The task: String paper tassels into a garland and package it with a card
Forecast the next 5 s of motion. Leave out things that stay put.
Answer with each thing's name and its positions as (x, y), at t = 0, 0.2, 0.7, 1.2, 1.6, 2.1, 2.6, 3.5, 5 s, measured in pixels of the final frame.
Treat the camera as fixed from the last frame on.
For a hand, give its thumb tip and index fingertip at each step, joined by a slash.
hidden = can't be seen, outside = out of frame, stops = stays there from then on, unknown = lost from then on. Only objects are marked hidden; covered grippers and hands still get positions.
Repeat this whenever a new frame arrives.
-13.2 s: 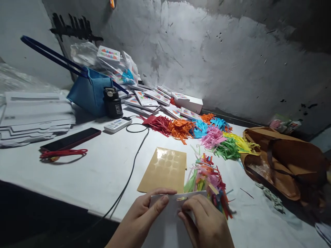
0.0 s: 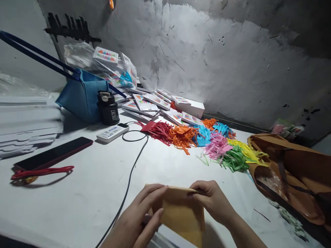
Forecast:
white cardboard garland box: (168, 240) (175, 247) outside outside outside outside outside outside outside
brown sheet of round stickers: (181, 212) (189, 221) (188, 223) (190, 224) (189, 224) (188, 225) (184, 230) stops
left hand: (159, 209)/(166, 191) (173, 210)/(181, 208) (179, 212)/(183, 222) (180, 213)/(184, 222) (180, 216)/(185, 225) (180, 215)/(184, 223) (174, 208)/(179, 208) outside outside
right hand: (191, 196)/(189, 200) (192, 213)/(190, 216) (196, 217)/(189, 214) (199, 212)/(195, 213) (200, 211)/(194, 214) (200, 221)/(196, 229) outside outside outside

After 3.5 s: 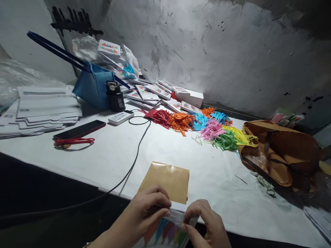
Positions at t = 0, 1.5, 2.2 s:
right hand: (189, 226)/(186, 225) (187, 203)/(190, 185) (178, 210)/(175, 208)

